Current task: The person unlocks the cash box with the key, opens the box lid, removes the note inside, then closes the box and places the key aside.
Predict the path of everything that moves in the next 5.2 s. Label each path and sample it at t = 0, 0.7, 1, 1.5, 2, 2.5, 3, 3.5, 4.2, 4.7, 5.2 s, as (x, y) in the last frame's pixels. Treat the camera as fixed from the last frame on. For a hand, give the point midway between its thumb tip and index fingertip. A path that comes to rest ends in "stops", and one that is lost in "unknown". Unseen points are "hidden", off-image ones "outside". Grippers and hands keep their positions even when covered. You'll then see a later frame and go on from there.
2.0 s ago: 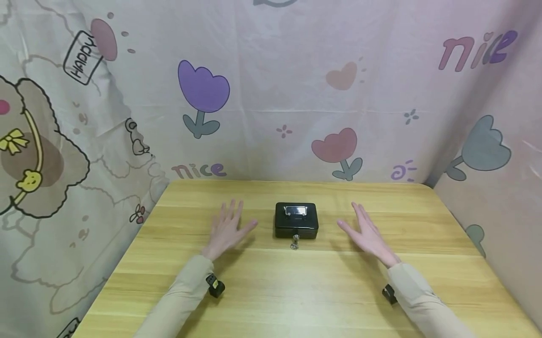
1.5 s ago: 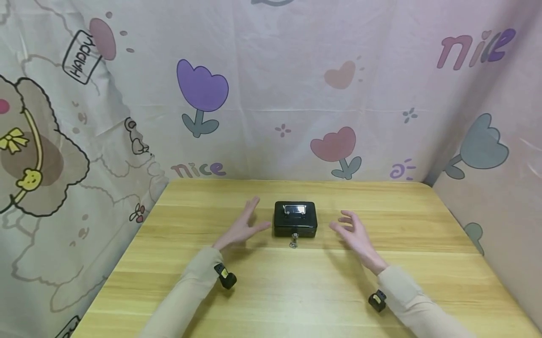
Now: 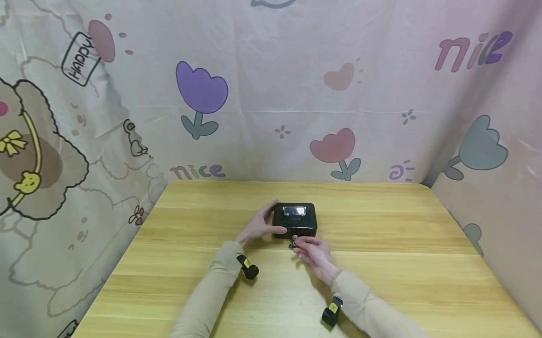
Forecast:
left hand: (276, 216) (276, 216) (276, 216) (276, 216) (272, 221) (273, 221) (273, 215) (273, 205) (271, 202) (272, 204) (282, 217)
right hand: (291, 243) (295, 243) (305, 237) (310, 223) (310, 219) (311, 220) (311, 215) (313, 207) stops

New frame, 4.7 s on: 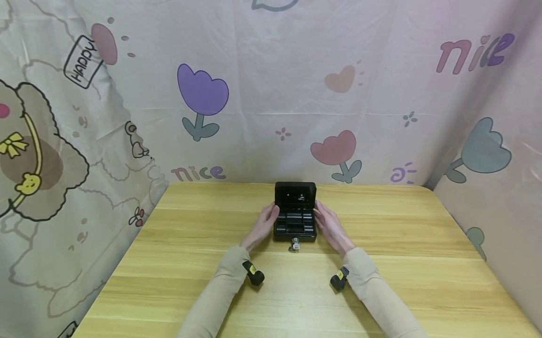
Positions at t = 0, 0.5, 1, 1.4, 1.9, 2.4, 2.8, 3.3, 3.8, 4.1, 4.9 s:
black coin tray: (295, 223) (295, 223) (295, 223) (295, 223) (293, 224) (294, 224) (294, 224) (294, 223) (294, 220) (295, 216) (324, 215)
left hand: (273, 206) (282, 220) (276, 223) stops
right hand: (311, 202) (312, 206) (310, 211) (298, 218) (288, 226) (287, 227) (287, 228) (288, 228) (288, 224) (291, 222) (320, 221)

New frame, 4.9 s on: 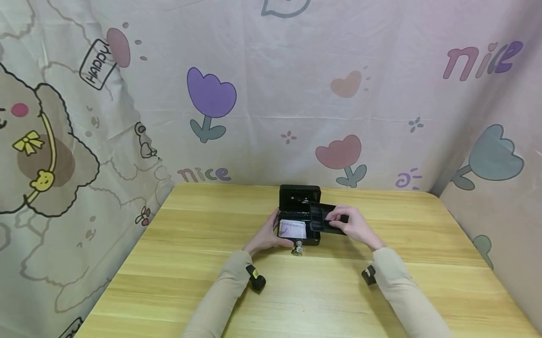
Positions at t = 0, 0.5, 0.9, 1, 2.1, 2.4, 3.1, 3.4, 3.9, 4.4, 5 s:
black coin tray: (329, 219) (345, 219) stops
right hand: (324, 224) (341, 225) (341, 223) (341, 222) (339, 223) (339, 223) (334, 218) (331, 217) (320, 221) (307, 225) (293, 223)

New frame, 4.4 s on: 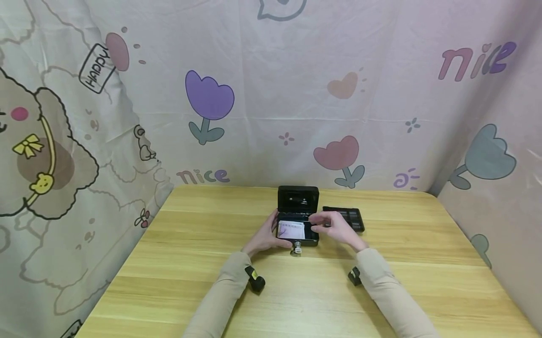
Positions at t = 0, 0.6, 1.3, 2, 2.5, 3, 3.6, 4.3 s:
folded purple banknote: (291, 230) (291, 230) (291, 230) (292, 230) (293, 230) (294, 230) (296, 226) (311, 225)
right hand: (306, 225) (291, 224) (285, 223) (283, 226) (283, 224) (283, 224) (288, 217) (306, 215)

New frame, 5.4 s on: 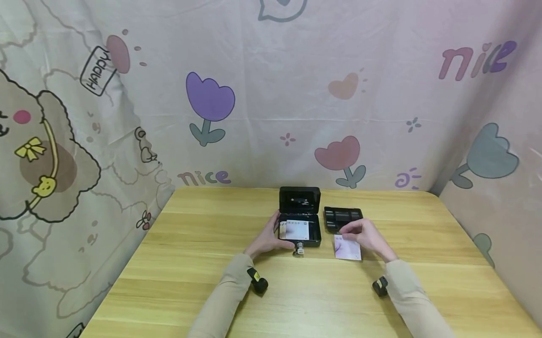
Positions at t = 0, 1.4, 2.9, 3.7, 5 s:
right hand: (339, 237) (336, 241) (328, 238) (310, 228) (286, 225)

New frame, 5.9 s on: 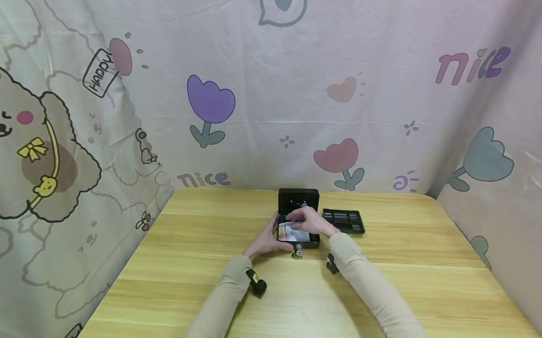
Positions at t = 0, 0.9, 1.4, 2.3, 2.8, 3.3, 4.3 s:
folded pale blue banknote: (297, 232) (302, 231) (302, 229) (325, 225) (343, 233) (365, 245) (373, 253)
right hand: (283, 225) (285, 223) (289, 220) (312, 213) (332, 221) (354, 233) (361, 245)

